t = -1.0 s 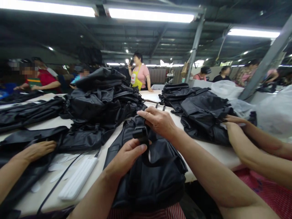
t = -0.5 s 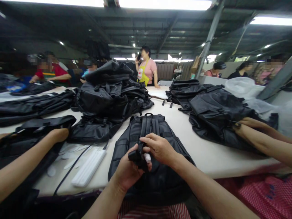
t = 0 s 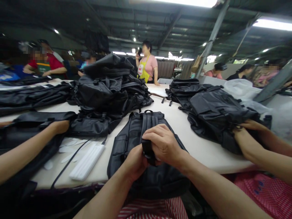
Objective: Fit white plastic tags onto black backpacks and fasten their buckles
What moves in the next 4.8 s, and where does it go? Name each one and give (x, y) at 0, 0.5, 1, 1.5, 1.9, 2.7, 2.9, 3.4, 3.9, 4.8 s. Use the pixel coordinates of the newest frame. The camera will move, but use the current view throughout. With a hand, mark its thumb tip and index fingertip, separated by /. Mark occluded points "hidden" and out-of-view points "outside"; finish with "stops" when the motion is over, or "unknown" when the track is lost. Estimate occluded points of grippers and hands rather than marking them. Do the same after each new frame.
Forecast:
black backpack: (147, 157) (150, 157) (154, 154) (160, 152) (163, 152) (160, 151) (160, 150) (160, 151) (159, 152) (157, 152)
left hand: (152, 144)/(156, 150) (165, 134)/(170, 137) (178, 130)/(182, 133) (185, 130)/(185, 128) (182, 129)/(186, 130) (180, 130)/(181, 132) (178, 130)/(181, 132) (177, 133)/(181, 132) (171, 131)/(174, 129) (167, 127)/(171, 125)
right hand: (149, 141)/(141, 141) (159, 124)/(152, 120) (171, 114)/(165, 114) (178, 118)/(174, 121) (184, 112)/(180, 116) (183, 138)/(183, 138) (182, 137)/(184, 137) (189, 142)/(189, 137) (196, 148)/(195, 142) (184, 152)/(180, 150)

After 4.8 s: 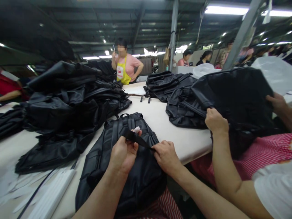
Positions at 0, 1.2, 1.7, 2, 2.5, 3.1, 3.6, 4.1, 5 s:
black backpack: (121, 164) (118, 169) (114, 172) (118, 174) (101, 186) (106, 182) (115, 176) (109, 184) (118, 179)
left hand: (129, 133)/(132, 130) outside/(129, 218) (98, 200)/(101, 202) (106, 209)/(103, 213) (86, 172)/(96, 166) (103, 168)/(106, 165) (100, 164)/(106, 162) (112, 186)/(115, 192) unknown
right hand: (155, 152)/(152, 150) (133, 166)/(135, 153) (137, 151)/(133, 147) (112, 164)/(120, 148) (101, 118)/(103, 114) (97, 143)/(94, 144) (109, 147)/(109, 150) (106, 128)/(110, 128) (90, 198)/(88, 196)

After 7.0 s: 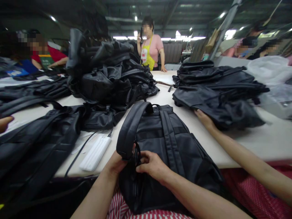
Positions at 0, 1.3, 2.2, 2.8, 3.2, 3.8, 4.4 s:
left hand: (136, 146)/(135, 145) (144, 171)/(143, 167) (137, 166)/(141, 162) (143, 166)/(148, 164) (139, 165)/(143, 162) (139, 163)/(141, 155) (140, 164)/(139, 164)
right hand: (137, 171)/(135, 157) (138, 174)/(133, 166) (150, 155)/(144, 154) (145, 153)/(143, 149) (152, 156)/(152, 157) (142, 156)/(145, 162) (145, 152)/(148, 159)

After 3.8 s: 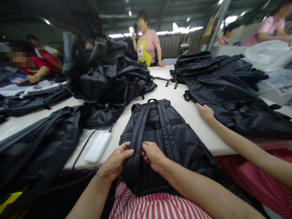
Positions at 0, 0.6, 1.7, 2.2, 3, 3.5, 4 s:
black backpack: (162, 149) (160, 148) (160, 148) (161, 149) (163, 149) (166, 147) (166, 144)
left hand: (136, 152)/(138, 145) (137, 152)/(136, 153) (150, 166)/(143, 170) (151, 167)/(148, 162) (148, 158)/(144, 166) (148, 158)/(144, 165) (148, 158)/(146, 161)
right hand: (139, 146)/(141, 151) (142, 142)/(145, 148) (152, 145)/(148, 152) (147, 154)/(150, 155) (147, 150)/(152, 151) stops

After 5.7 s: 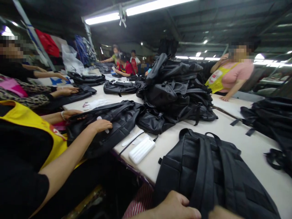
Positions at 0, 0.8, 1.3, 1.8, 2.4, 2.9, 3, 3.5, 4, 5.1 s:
black backpack: hidden (193, 153) (191, 150) (191, 151) (193, 159) (203, 188) (210, 194) (222, 205) (227, 206) (226, 214)
white serrated plastic tag: hidden (131, 139) (131, 139) (130, 141) (145, 126) (188, 132) (204, 150) (243, 176) (236, 168) (236, 168)
white serrated plastic tag: hidden hidden hidden hidden (147, 130) (189, 134) (204, 151) (243, 179) outside (237, 188)

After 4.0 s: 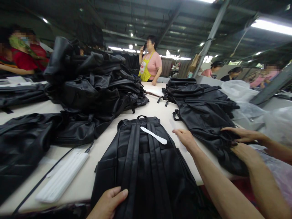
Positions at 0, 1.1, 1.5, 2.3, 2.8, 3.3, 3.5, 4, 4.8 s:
black backpack: (145, 170) (144, 178) (144, 176) (143, 174) (143, 176) (142, 175) (143, 175) (142, 176) (147, 173)
white serrated plastic tag: (177, 134) (150, 152) (157, 179) (153, 191) (158, 185) (145, 198) (143, 198) (145, 199) (147, 204)
left hand: (131, 189)/(132, 195) (126, 193)/(128, 196) (124, 193)/(127, 197) (120, 190)/(122, 196) (117, 190)/(120, 194) (120, 192)/(124, 192) (122, 191)/(126, 190) (121, 193)/(118, 202) (117, 191)/(115, 200)
right hand: (174, 130)/(172, 133) (147, 145)/(145, 145) (151, 168)/(147, 164) (155, 199)/(149, 192) (153, 183)/(153, 187) (154, 181)/(160, 178) (144, 187)/(149, 176) (145, 189)/(149, 174) (139, 194)/(137, 203)

